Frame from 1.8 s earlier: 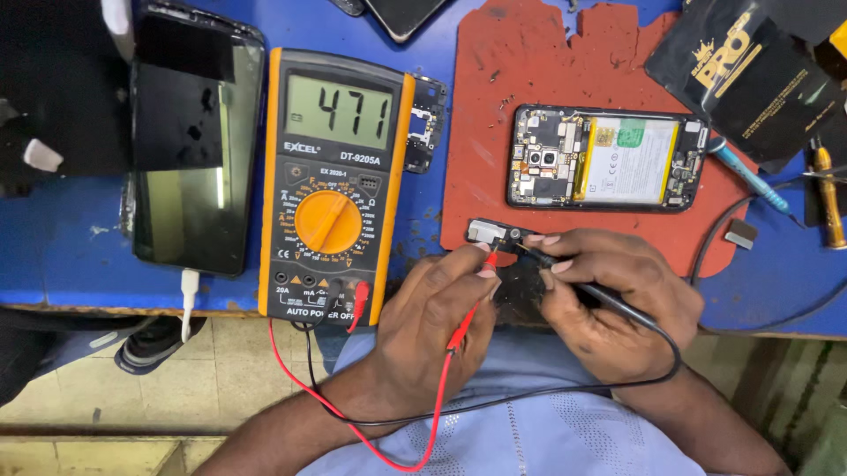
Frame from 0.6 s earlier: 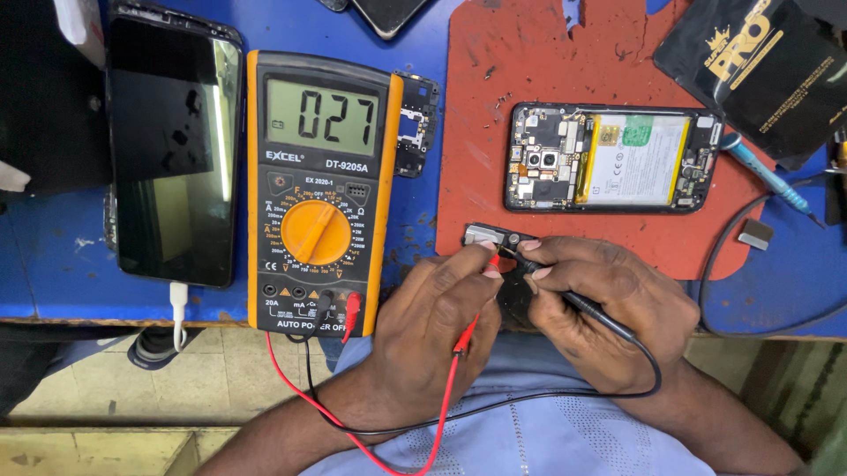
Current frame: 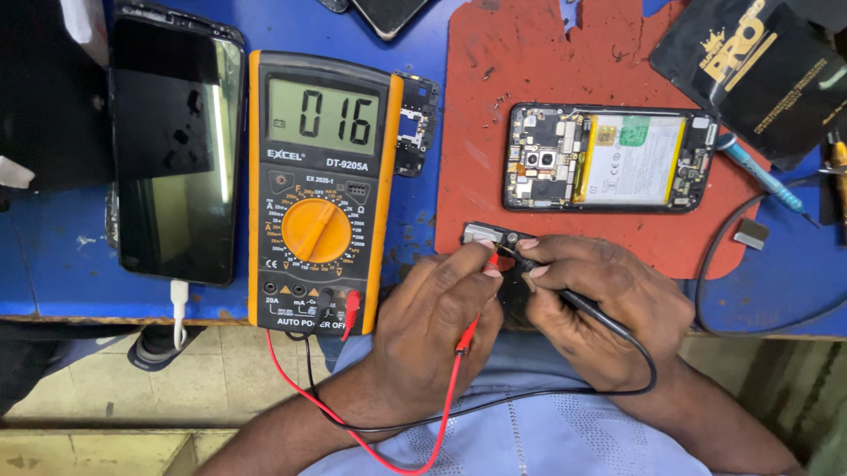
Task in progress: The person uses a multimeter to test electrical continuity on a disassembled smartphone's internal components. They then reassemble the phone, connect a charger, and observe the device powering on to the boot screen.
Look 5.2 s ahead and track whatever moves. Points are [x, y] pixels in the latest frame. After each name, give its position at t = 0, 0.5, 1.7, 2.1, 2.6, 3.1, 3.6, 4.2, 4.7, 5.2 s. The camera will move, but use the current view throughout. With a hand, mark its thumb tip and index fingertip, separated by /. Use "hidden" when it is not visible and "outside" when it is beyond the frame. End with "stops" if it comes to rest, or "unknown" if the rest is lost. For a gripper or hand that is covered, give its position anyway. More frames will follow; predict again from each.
opened smartphone with exposed battery: [609, 159] [609, 159] [626, 157] [738, 169] [828, 119] [718, 202] [564, 193] [534, 191] stops
red multimeter probe: [478, 307] [432, 401] [468, 364] [474, 400] [537, 292] [672, 120] [558, 281] [529, 439] [486, 298] [491, 255]
black multimeter probe: [569, 294] [473, 364] [493, 328] [507, 348] [540, 230] [647, 53] [618, 238] [592, 403] [757, 324] [753, 248]
small black and silver speaker module: [498, 238] [498, 238] [498, 238] [498, 238] [495, 213] [572, 139] [658, 55] stops
left hand: [490, 289]/[490, 270] [496, 385]/[478, 327] [504, 342]/[507, 316] [506, 337]/[513, 326] [497, 257]/[503, 243] [610, 126]/[620, 81] [793, 215]/[708, 138] [605, 441]/[623, 418] [506, 278]/[504, 285] [500, 230]/[508, 219]
right hand: [531, 273]/[553, 268] [499, 352]/[507, 332] [619, 235]/[657, 100] [727, 248]/outside [843, 248]/outside [724, 283]/[818, 190] [596, 276]/[630, 225] [554, 390]/[588, 353] [721, 275]/[740, 296] [704, 221]/[753, 223]

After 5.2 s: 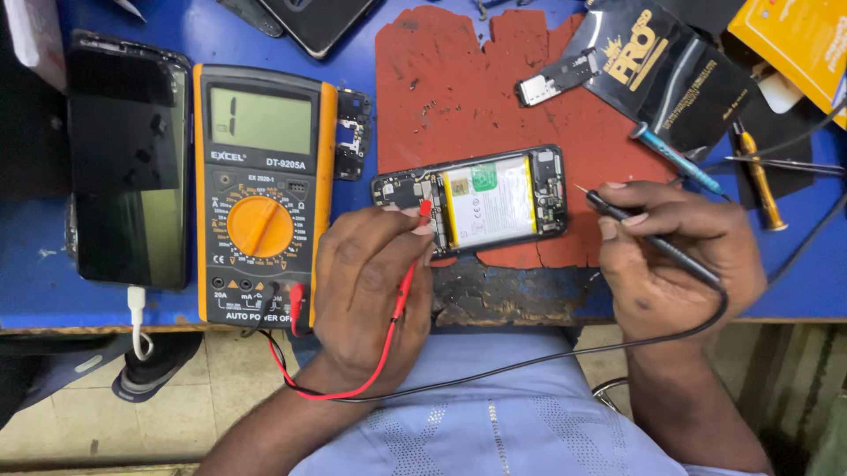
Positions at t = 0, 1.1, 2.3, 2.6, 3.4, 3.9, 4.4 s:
black multimeter probe: [655, 241] [669, 230] [634, 228] stops
right hand: [614, 220]/[650, 218] [620, 212]/[668, 204] [586, 210]/[620, 203] stops

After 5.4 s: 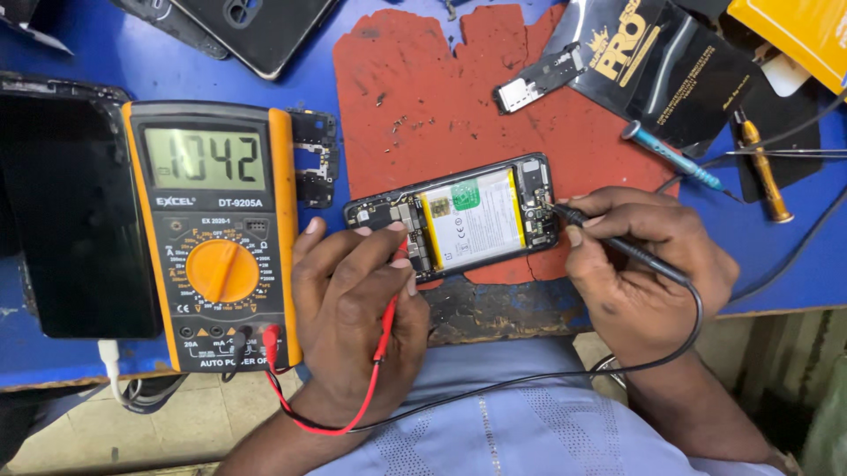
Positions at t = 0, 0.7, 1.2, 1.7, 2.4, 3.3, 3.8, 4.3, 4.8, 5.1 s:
black multimeter probe: [622, 246] [625, 244] [588, 268] [619, 248] [620, 249] [692, 268] [583, 217] [574, 215] stops
right hand: [575, 226]/[607, 217] [576, 220]/[607, 219] [561, 241]/[586, 237] [571, 228]/[610, 231] [569, 231]/[606, 220] [620, 228]/[643, 228] [553, 226]/[556, 192] [552, 235]/[551, 193] [564, 225]/[561, 189] [568, 226]/[559, 188]

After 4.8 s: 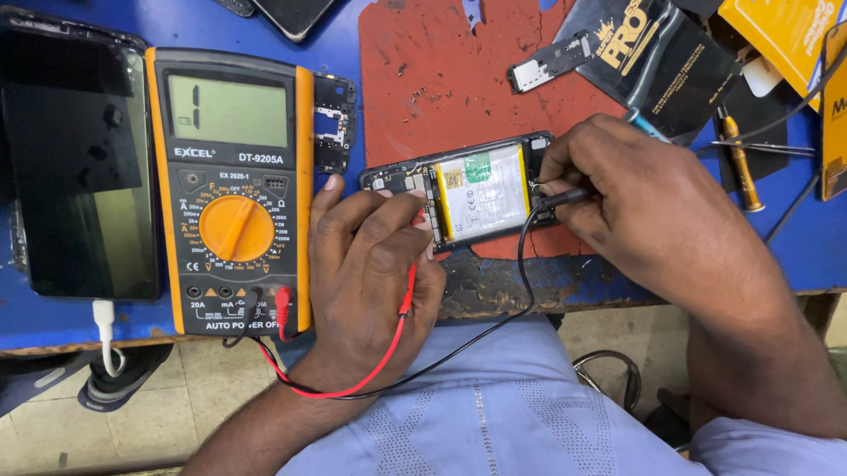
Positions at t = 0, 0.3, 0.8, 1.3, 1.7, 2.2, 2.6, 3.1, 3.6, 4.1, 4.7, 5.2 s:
black multimeter probe: [576, 194] [573, 194] [585, 225] [574, 232] [581, 236] [575, 239] [603, 249] [606, 265] [600, 262] [593, 236] [585, 235] [584, 216]
right hand: [566, 204]/[565, 167] [570, 205]/[563, 166] [555, 179]/[562, 164] [556, 189]/[556, 165] [567, 186]/[560, 173] [565, 188]/[558, 172] [573, 179]/[579, 163] [574, 203]/[558, 172] [572, 207]/[559, 179] [551, 207]/[563, 187] [547, 212]/[558, 187] [563, 219]/[565, 184]

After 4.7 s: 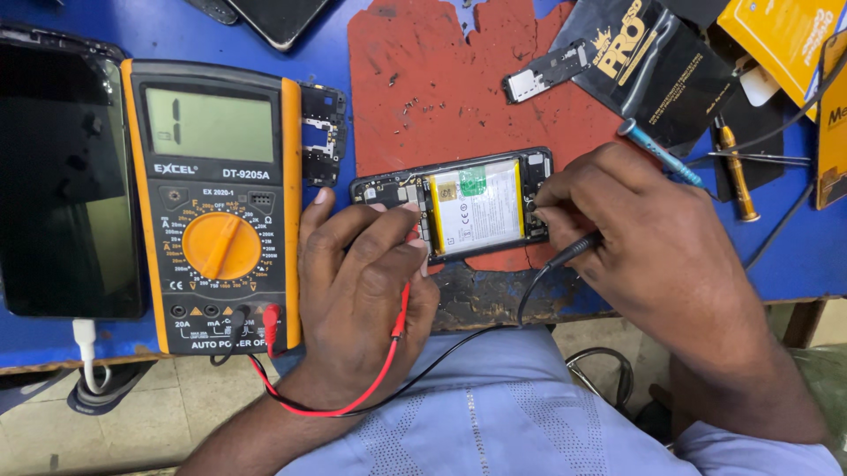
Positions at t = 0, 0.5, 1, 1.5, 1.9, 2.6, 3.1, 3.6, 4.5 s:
black multimeter probe: [581, 246] [580, 225] [583, 224] [707, 253] [641, 230] [621, 238] [620, 238] [621, 234] [655, 244]
right hand: [542, 221]/[554, 196] [559, 228]/[561, 193] [557, 220]/[562, 194] [713, 249]/[653, 212] [592, 220]/[627, 210] [572, 219]/[607, 214] [573, 218]/[609, 214] [575, 215]/[608, 209] [610, 220]/[649, 211]

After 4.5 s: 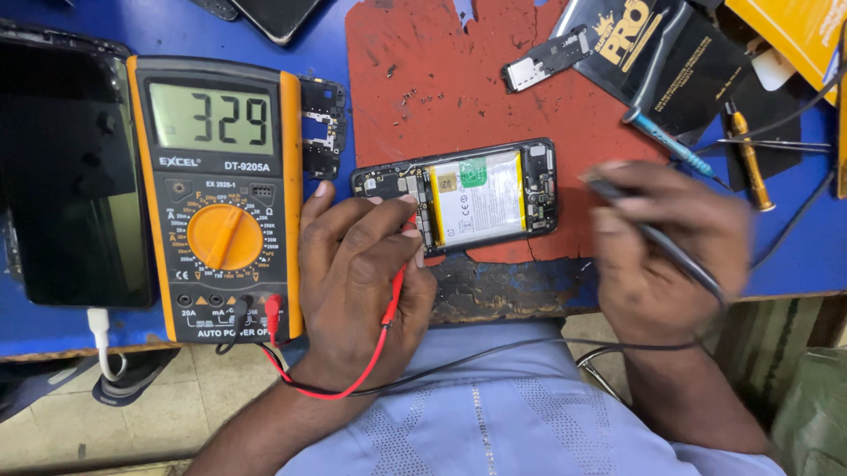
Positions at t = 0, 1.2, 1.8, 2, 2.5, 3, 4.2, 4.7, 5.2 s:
opened smartphone with exposed battery: [454, 197] [454, 209] [382, 455] [387, 412] [398, 385] [408, 390] [416, 386] [432, 393] [453, 424]
red multimeter probe: [398, 276] [169, 370] hidden hidden hidden hidden hidden hidden hidden
black multimeter probe: [654, 235] [196, 362] hidden hidden hidden hidden hidden hidden hidden
small black and silver speaker module: [545, 59] [545, 59] [545, 59] [545, 59] [510, 56] [553, 144] [543, 262] [564, 246] [548, 392]
left hand: [415, 250]/[410, 238] [225, 354]/[214, 357] [363, 364]/[424, 359] [359, 355]/[447, 329] [383, 402]/[425, 311] [397, 365]/[434, 325] [386, 334]/[429, 287] [440, 416]/[474, 313] [436, 442]/[437, 410]
right hand: [608, 211]/[648, 202] [472, 292]/[449, 186] outside [460, 473]/[399, 446] [516, 89]/[510, 77] [588, 175]/[563, 127] [551, 306]/[571, 308] [579, 305]/[602, 294] [559, 429]/[584, 453]

